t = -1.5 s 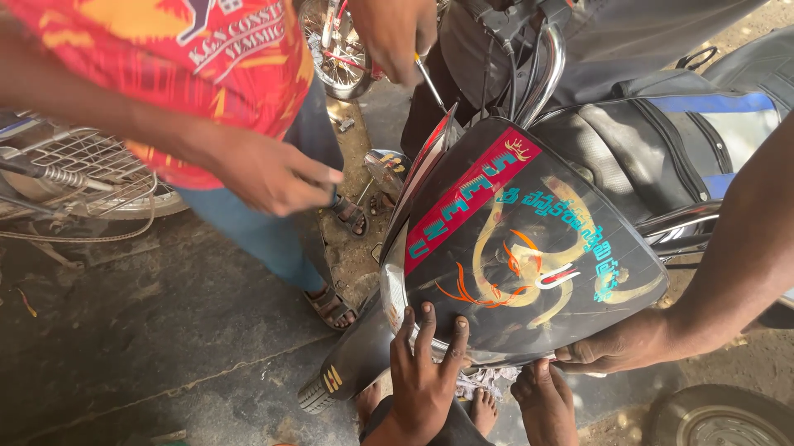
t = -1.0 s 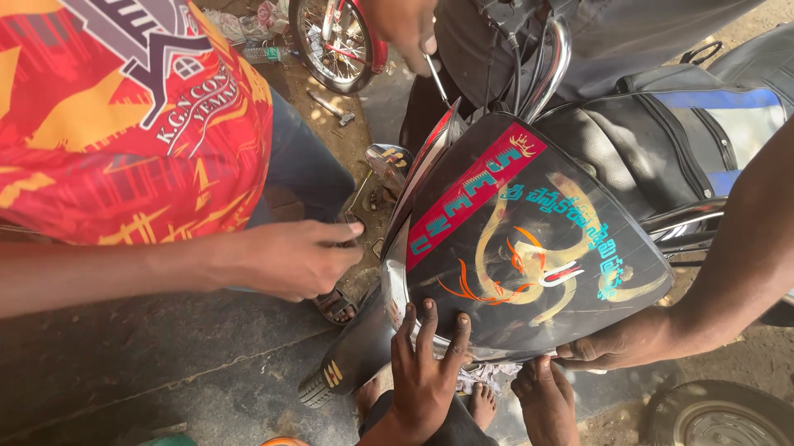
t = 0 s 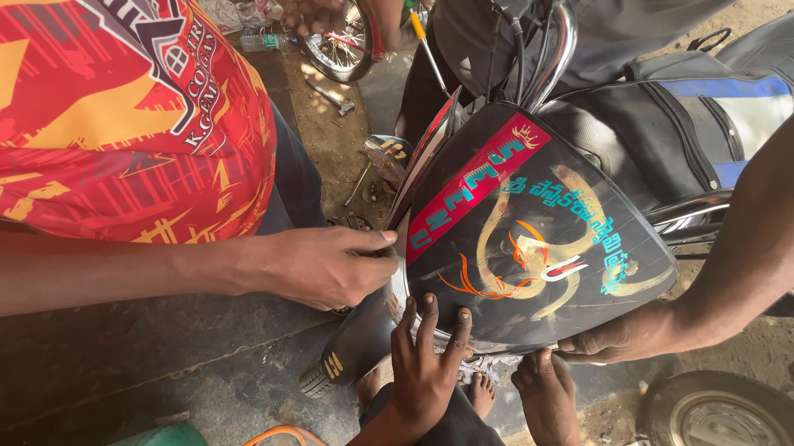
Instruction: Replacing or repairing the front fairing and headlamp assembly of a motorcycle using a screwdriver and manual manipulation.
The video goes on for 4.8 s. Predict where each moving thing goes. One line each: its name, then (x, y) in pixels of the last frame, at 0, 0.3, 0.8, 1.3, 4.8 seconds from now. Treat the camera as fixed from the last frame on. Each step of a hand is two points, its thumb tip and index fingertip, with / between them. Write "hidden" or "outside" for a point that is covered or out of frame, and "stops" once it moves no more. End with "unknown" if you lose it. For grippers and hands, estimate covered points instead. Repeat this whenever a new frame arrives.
left hand: (471, 344)/(465, 310) (471, 343)/(467, 312) (472, 343)/(466, 309) (475, 340)/(470, 308) (610, 354)/(590, 319)
right hand: (551, 349)/(532, 356) (552, 350)/(532, 355) (552, 347)/(534, 354) (553, 346)/(535, 352) outside

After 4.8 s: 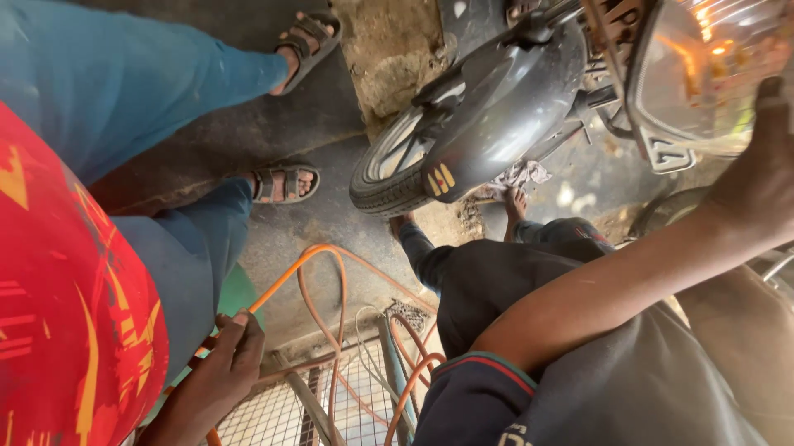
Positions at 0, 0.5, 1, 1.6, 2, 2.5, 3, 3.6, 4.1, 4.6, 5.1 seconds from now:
left hand: outside (617, 158)/(688, 110) (587, 153)/(638, 80) (615, 129)/(681, 97) (626, 136)/(691, 108) (627, 135)/(699, 120) (632, 136)/(700, 118) (736, 131)/outside outside outside outside
right hand: (779, 336)/(747, 306) (651, 263)/(643, 248) (780, 237)/(790, 219) (778, 183)/(780, 168) outside outside outside outside outside outside outside

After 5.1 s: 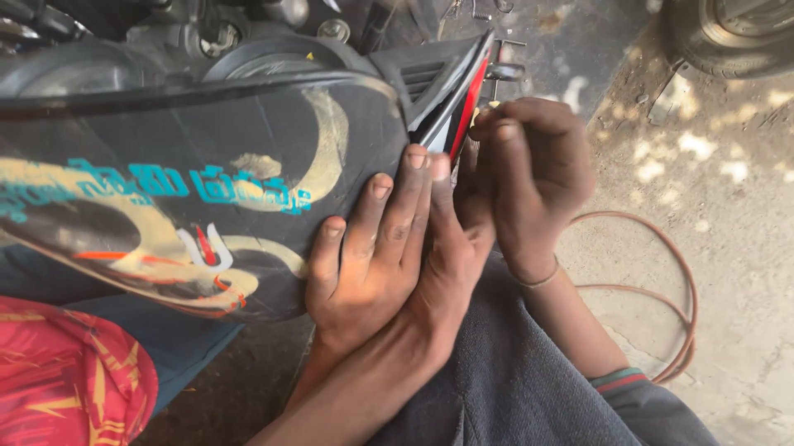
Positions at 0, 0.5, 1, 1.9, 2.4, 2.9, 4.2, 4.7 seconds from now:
left hand: (423, 213)/(420, 161) (484, 107)/(492, 68) (427, 216)/(417, 170) (360, 193)/(363, 135) (542, 125)/(570, 88) (431, 188)/(388, 185) (364, 135)/(331, 188) (352, 142)/(332, 178)
right hand: (506, 126)/(511, 119) (556, 85)/(559, 82) (658, 118)/(648, 115) (511, 104)/(517, 76) (508, 97)/(499, 94) (494, 96)/(492, 93) (492, 89)/(494, 83) (491, 85)/(493, 78)

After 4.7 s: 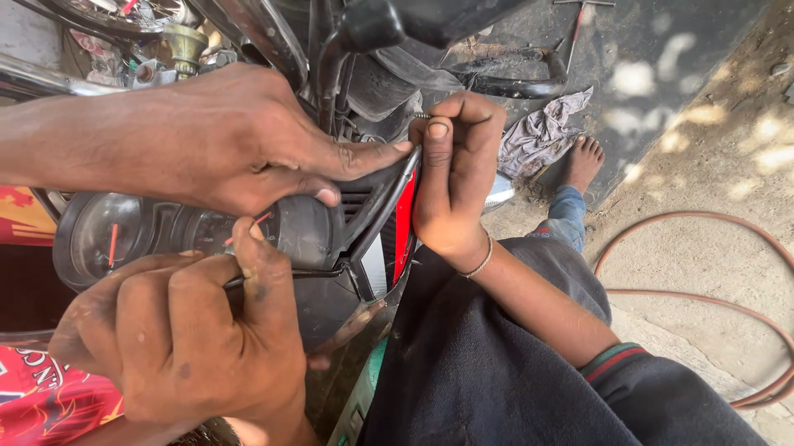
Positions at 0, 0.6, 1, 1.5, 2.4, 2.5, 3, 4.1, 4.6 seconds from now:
black motorcycle front fairing with decorated visor: (325, 307) (325, 307) (325, 307) (325, 307) (325, 307) (325, 307) (175, 312) (190, 253) (231, 258)
left hand: (236, 247)/(230, 274) (217, 236)/(225, 267) (222, 227)/(229, 252) (234, 219)/(240, 248) (274, 205)/(244, 240) (267, 215)/(232, 257) (244, 232)/(227, 264) (204, 354)/(159, 328) (232, 387)/(161, 386)
right hand: (437, 125)/(442, 115) (465, 160)/(477, 149) (446, 170)/(460, 167) (433, 165)/(442, 159) (449, 192)/(462, 188) (449, 198)/(466, 195) (450, 181)/(464, 170) (510, 110)/(436, 105) (622, 127)/(558, 126)

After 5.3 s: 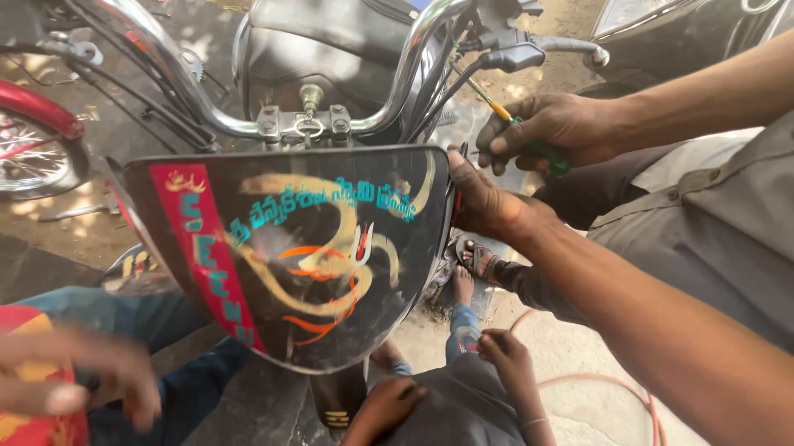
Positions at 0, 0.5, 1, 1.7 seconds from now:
black motorcycle front fairing with decorated visor: (298, 248) (284, 254) (318, 219) (295, 217)
left hand: (424, 392)/(417, 392) (457, 398)/(440, 398) (458, 396)/(441, 397) (166, 220)/(222, 172)
right hand: (462, 159)/(431, 158) (451, 175)/(433, 166) (456, 166)/(428, 166) (430, 155)/(404, 187)

